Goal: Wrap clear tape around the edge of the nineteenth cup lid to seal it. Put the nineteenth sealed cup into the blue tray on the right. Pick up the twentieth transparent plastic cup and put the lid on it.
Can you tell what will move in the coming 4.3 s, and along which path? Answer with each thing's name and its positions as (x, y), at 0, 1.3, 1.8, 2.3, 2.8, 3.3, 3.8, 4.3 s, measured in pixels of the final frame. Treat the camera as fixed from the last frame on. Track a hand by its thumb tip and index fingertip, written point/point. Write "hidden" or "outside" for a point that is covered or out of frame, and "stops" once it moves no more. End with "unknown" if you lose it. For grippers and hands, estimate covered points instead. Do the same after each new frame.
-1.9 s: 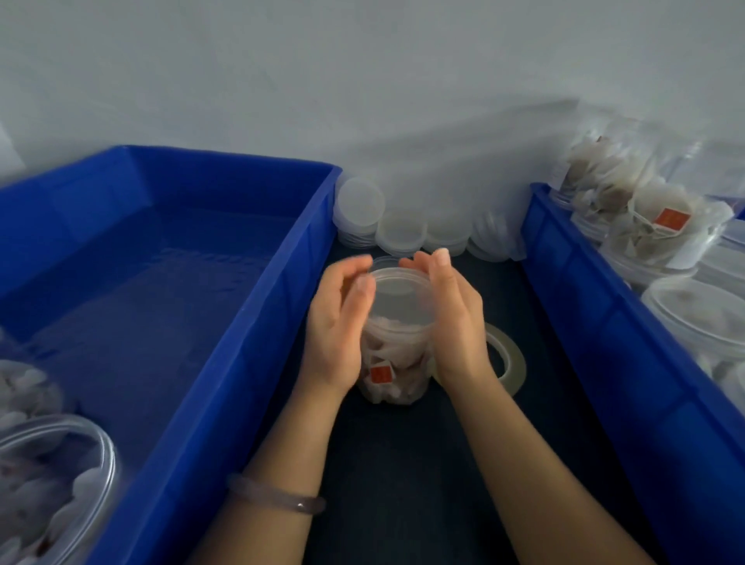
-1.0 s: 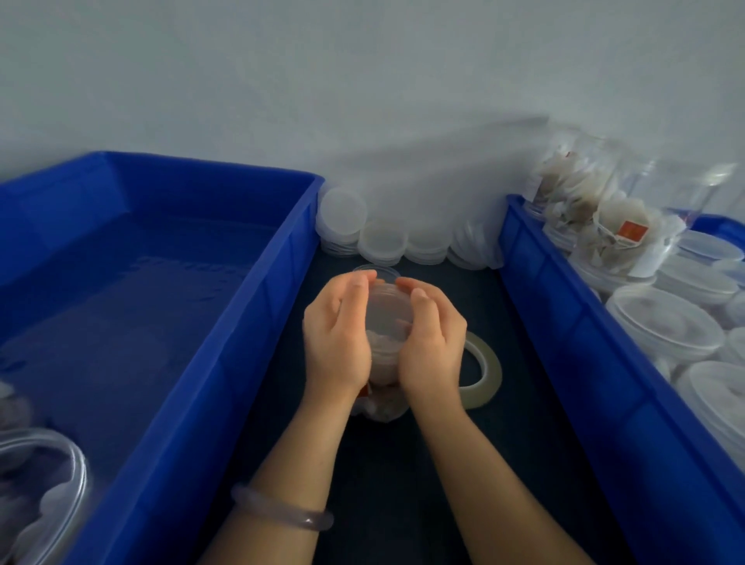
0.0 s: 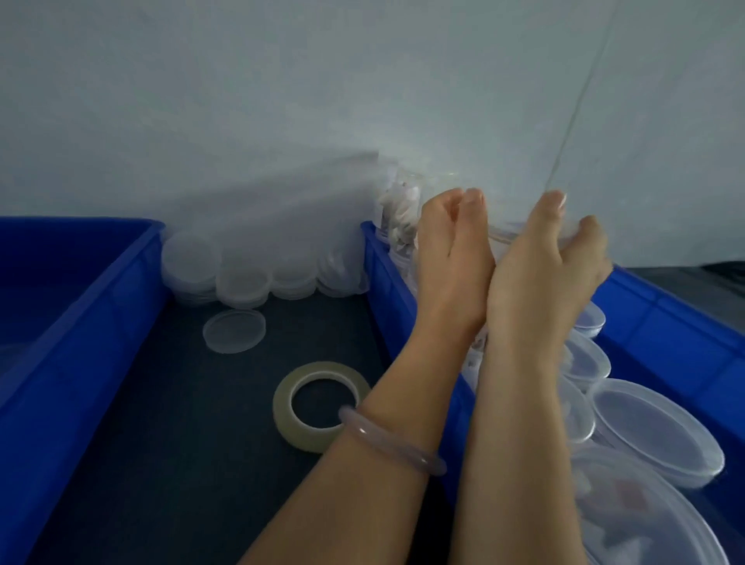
clear lidded cup of tea bags: (494, 274) (478, 290) stops
clear plastic cup of tea bags: outside outside outside outside (169, 429) (178, 411) (190, 422) (192, 427)
round clear plastic lid: (234, 331) (234, 331) (234, 331) (234, 331) (229, 328) (266, 327) (184, 367) (185, 369)
left hand: (476, 190)/(491, 203) (78, 284)/(94, 224) unknown
right hand: (565, 196)/(590, 207) (86, 255)/(63, 249) outside outside (225, 336)/(245, 321) (244, 397)/(230, 243) (123, 426)/(107, 350) (122, 427)/(112, 354)

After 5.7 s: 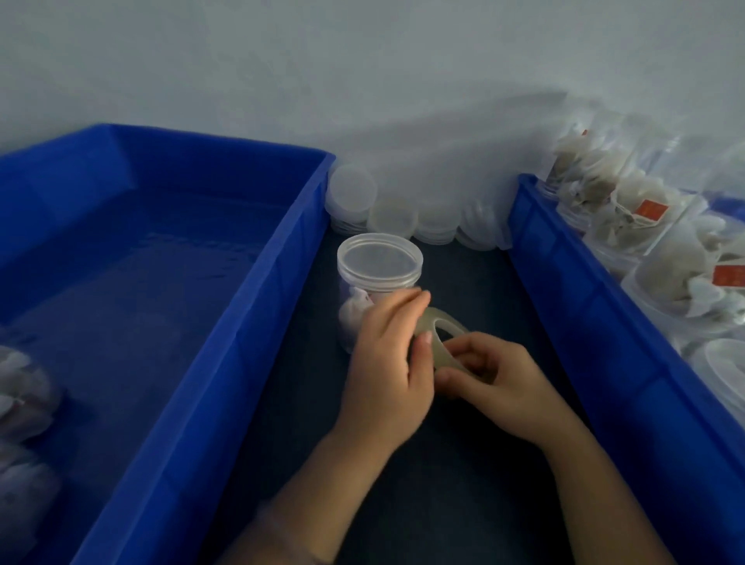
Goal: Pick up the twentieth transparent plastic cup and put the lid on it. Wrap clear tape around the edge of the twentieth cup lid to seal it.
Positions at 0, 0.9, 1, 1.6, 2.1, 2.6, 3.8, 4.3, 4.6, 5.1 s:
clear plastic cup of tea bags: (375, 297) (375, 297) (375, 297) (375, 297) (375, 297) (385, 297) (384, 297) (392, 296) (394, 298) (396, 326)
round clear plastic lid: (380, 257) (380, 257) (380, 257) (380, 257) (380, 257) (387, 256) (386, 257) (395, 259) (397, 259) (394, 273)
roll of clear tape: (448, 347) (459, 344) (456, 343) (473, 337) (478, 301) (452, 275) (454, 286) (460, 285) (462, 287) (474, 296)
left hand: (432, 326)/(428, 288) (425, 340)/(428, 337) (423, 337)/(428, 333) (429, 346)/(426, 355) (423, 299)/(396, 273) (410, 284)/(372, 239) (417, 288)/(363, 228) (429, 316)/(383, 243) (435, 300)/(383, 242) (412, 299)/(387, 257)
right hand: (428, 374)/(428, 356) (424, 391)/(428, 343) (421, 389)/(424, 340) (414, 380)/(445, 326) (450, 310)/(447, 318) (415, 282)/(418, 289) (408, 286)/(423, 293) (423, 287)/(429, 296) (419, 285)/(429, 297) (410, 297)/(431, 295)

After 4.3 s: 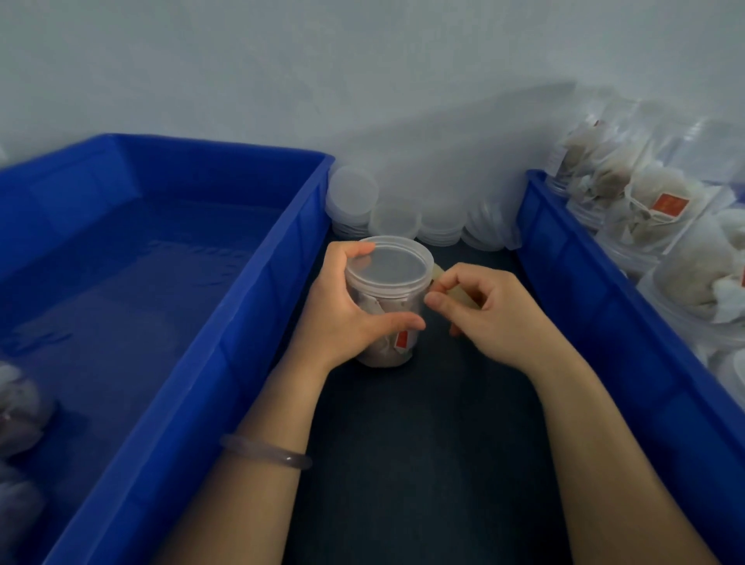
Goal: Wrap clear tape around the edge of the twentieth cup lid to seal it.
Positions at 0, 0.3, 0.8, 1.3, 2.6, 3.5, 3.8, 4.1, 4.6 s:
clear plastic cup of tea bags: (388, 303) (389, 304) (390, 335) (394, 321) (396, 335) (381, 339) (382, 341) (381, 340) (379, 351)
round clear plastic lid: (389, 263) (390, 264) (386, 279) (393, 275) (409, 285) (379, 275) (381, 279) (379, 280) (378, 285)
roll of clear tape: (456, 291) (458, 292) (467, 304) (473, 307) (460, 272) (456, 304) (459, 304) (457, 306) (482, 320)
left hand: (424, 325)/(377, 247) (431, 307)/(377, 246) (405, 307)/(380, 261) (426, 322)/(379, 261) (436, 334)/(448, 268) (385, 300)/(351, 250) (410, 310)/(353, 250) (406, 315)/(355, 253) (378, 301)/(361, 262)
right hand: (419, 293)/(426, 302) (416, 291)/(426, 303) (402, 305)/(425, 302) (447, 329)/(457, 334) (460, 270)/(455, 278) (422, 307)/(419, 329) (414, 299)/(416, 327) (406, 300)/(409, 327) (402, 300)/(422, 310)

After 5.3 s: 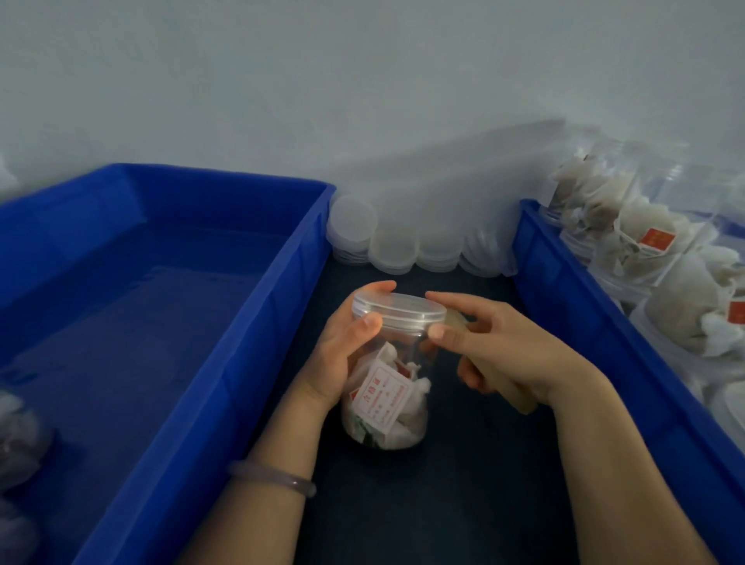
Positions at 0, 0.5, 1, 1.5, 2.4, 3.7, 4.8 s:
clear plastic cup of tea bags: (390, 373) (384, 367) (379, 378) (389, 376) (382, 386) (381, 400) (380, 380)
round clear plastic lid: (399, 309) (384, 309) (380, 316) (391, 314) (388, 327) hidden hidden
roll of clear tape: (491, 361) (482, 368) (467, 341) (480, 361) (475, 367) (453, 349) (481, 393)
left hand: (403, 319)/(394, 292) (416, 339)/(361, 274) (401, 339)/(375, 296) (414, 344)/(368, 284) (408, 362)/(385, 285) (468, 408)/(431, 312) (424, 332)/(416, 328)
right hand: (424, 329)/(417, 289) (406, 386)/(419, 278) (415, 338)/(412, 309) (409, 351)/(398, 290) (419, 361)/(398, 303) (420, 365)/(400, 317) (413, 392)/(440, 330)

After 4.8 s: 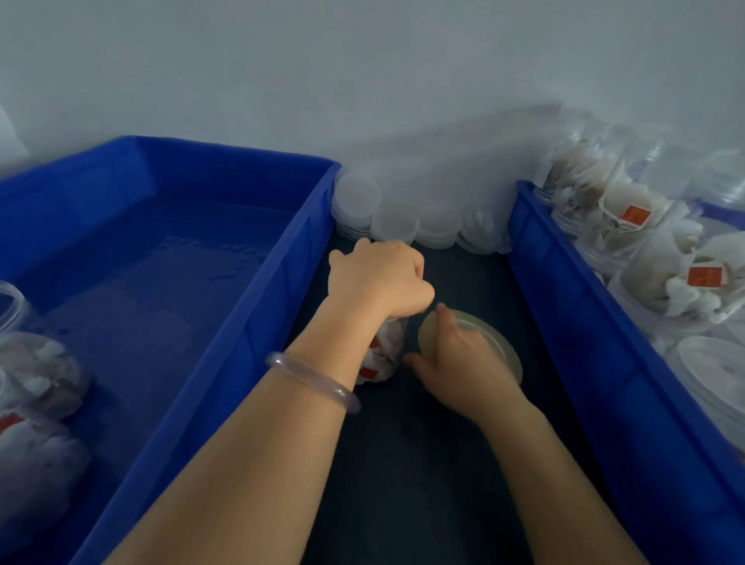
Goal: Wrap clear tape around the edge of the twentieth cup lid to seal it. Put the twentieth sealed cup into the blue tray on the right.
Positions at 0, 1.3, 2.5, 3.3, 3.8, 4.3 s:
clear plastic cup of tea bags: (382, 335) (371, 322) (400, 319) (445, 282) outside outside
round clear plastic lid: hidden (374, 288) (408, 284) (456, 225) outside outside
left hand: (422, 294)/(416, 290) (368, 251)/(383, 256) (379, 261)/(405, 241) (427, 223)/(459, 194) outside outside
right hand: (411, 349)/(436, 295) (407, 261)/(381, 251) (422, 242)/(399, 249) (494, 235)/(477, 195) outside outside

